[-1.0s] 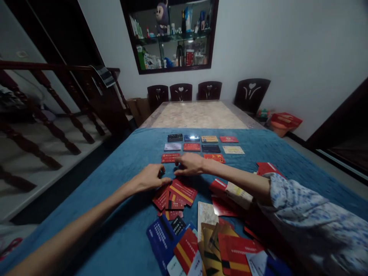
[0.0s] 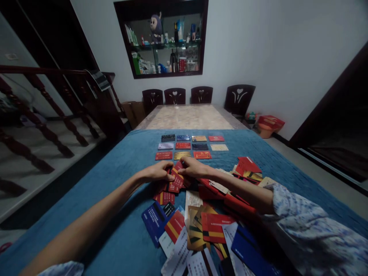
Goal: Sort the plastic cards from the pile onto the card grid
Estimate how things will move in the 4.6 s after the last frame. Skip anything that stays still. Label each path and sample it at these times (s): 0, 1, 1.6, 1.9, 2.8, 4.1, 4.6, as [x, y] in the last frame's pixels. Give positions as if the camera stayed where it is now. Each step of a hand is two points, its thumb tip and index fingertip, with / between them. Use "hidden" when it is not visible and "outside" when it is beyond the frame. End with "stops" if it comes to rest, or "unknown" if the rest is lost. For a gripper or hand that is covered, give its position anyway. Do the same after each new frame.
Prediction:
black card with white text: hidden outside outside outside [224, 235] [209, 204] [198, 184]
small bunch of red cards: [175, 178] [230, 182] hidden hidden hidden hidden hidden
pile of mixed plastic cards: [207, 222] [225, 223] [218, 225] [216, 225] [210, 200] [214, 192] [211, 193]
left hand: [175, 180]/[174, 174] [220, 179]/[224, 176] outside/[218, 260] outside/[223, 270] [193, 251]/[213, 243] [197, 197]/[206, 194] [184, 195]/[198, 188]
right hand: [179, 173]/[181, 168] [257, 174]/[252, 170] outside/[222, 243] outside/[221, 239] [245, 260]/[221, 217] [220, 212]/[217, 208] [247, 229]/[221, 184]

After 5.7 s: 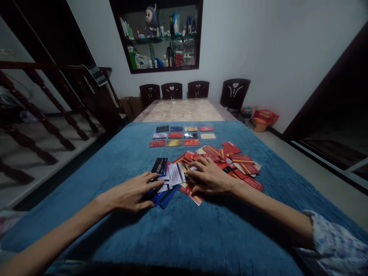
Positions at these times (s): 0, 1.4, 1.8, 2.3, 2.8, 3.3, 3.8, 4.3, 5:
lavender-white plastic card: hidden hidden hidden [210, 165] [199, 168] [199, 167] [196, 171] stops
dark blue plastic card: hidden hidden [201, 158] [197, 157] [193, 155] [189, 153] stops
pile of mixed plastic cards: [198, 175] [203, 170] [205, 172] [213, 174] [210, 174] [209, 174] stops
left hand: [151, 204]/[166, 183] [161, 181]/[170, 175] [212, 174]/[210, 172] [206, 154]/[209, 148] [201, 159]/[203, 155] [201, 177]/[197, 166] [197, 181]/[194, 173] [194, 182]/[196, 173] [189, 175]/[196, 172]
right hand: [191, 192]/[186, 174] [177, 182]/[173, 180] [230, 166]/[225, 169] [234, 152]/[230, 146] [223, 157]/[219, 149] [214, 164]/[209, 157] [205, 172]/[197, 168] [202, 176]/[197, 169] [204, 168]/[199, 170]

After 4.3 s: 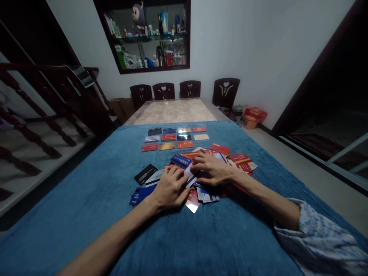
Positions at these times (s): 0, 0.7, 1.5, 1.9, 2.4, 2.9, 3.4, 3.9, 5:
lavender-white plastic card: [190, 176] [190, 175] [189, 172] [185, 167] [183, 163] [177, 160] [165, 154] [158, 150] [152, 140]
left hand: [188, 188]/[190, 178] [183, 181]/[190, 177] [176, 175]/[184, 165] [174, 172]/[182, 161] [174, 170]/[180, 157] [170, 167]/[174, 152] [159, 162]/[164, 149] [152, 157]/[158, 146] [147, 145]/[150, 140]
right hand: [197, 181]/[191, 174] [198, 172]/[193, 175] [194, 168]/[187, 163] [193, 168]/[184, 160] [191, 170]/[184, 156] [185, 166]/[181, 153] [174, 161]/[171, 149] [164, 156]/[164, 147] [157, 144]/[159, 140]

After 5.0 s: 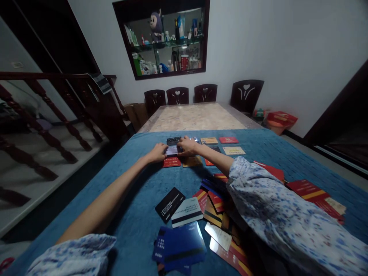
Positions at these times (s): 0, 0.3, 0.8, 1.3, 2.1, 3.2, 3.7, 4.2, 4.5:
black card with white text: [170, 205] [170, 205] [170, 205] [170, 205] [170, 205] [168, 207] [168, 197] [167, 189] [166, 191]
left hand: [165, 156]/[169, 150] [165, 155]/[168, 152] [165, 156]/[169, 152] [162, 156]/[165, 150] [167, 177]/[172, 171] [167, 213]/[168, 206] [163, 196]/[166, 202] [161, 191]/[167, 191] [162, 191]/[168, 192]
right hand: [178, 156]/[179, 150] [178, 155]/[179, 151] [179, 154]/[178, 151] [179, 154]/[179, 149] [185, 173]/[181, 169] [183, 204]/[170, 197] [179, 190]/[172, 190] [177, 181]/[172, 181] [172, 182]/[166, 183]

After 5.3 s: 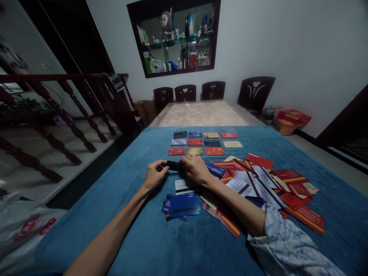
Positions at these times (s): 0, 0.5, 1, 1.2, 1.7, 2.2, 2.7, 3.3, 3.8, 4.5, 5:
black card with white text: [175, 166] [174, 165] [175, 166] [175, 165] [175, 165] [174, 166] [177, 159] [180, 143] [181, 134] stops
left hand: [168, 167]/[169, 165] [166, 167]/[169, 160] [167, 170]/[171, 164] [167, 171]/[171, 162] [168, 173]/[171, 159] [169, 173]/[173, 161] [171, 166]/[176, 157] [175, 149]/[178, 143] [176, 140]/[178, 135] [176, 137]/[177, 134] [176, 138]/[177, 137]
right hand: [184, 166]/[179, 164] [184, 164]/[176, 161] [185, 167]/[177, 161] [185, 170]/[178, 160] [184, 171]/[179, 159] [181, 172]/[181, 162] [183, 166]/[184, 157] [187, 149]/[187, 143] [186, 140]/[186, 135] [185, 137]/[185, 134] [187, 136]/[183, 135]

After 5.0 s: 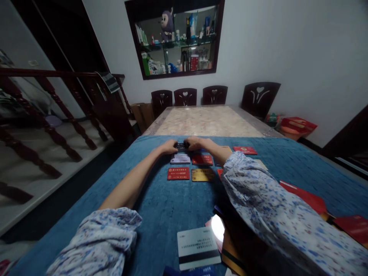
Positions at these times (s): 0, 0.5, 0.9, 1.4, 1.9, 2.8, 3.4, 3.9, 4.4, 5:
dark blue plastic card: [235, 211] [235, 211] [235, 211] [235, 211] [235, 211] [233, 208] [231, 209] [229, 209] [222, 199] [219, 193]
left hand: [176, 150]/[178, 149] [175, 151]/[179, 147] [173, 151]/[178, 142] [177, 153]/[183, 149] [190, 170]/[198, 166] [210, 210]/[232, 197] [213, 212]/[235, 207] [210, 210]/[231, 209] [210, 203]/[218, 208] [205, 197]/[218, 187]
right hand: [190, 150]/[186, 147] [191, 150]/[186, 147] [190, 150]/[185, 141] [199, 149]/[196, 150] [214, 163]/[211, 166] [242, 225]/[234, 201] [244, 230]/[236, 208] [247, 219]/[240, 214] [243, 199]/[229, 196] [236, 197]/[226, 184]

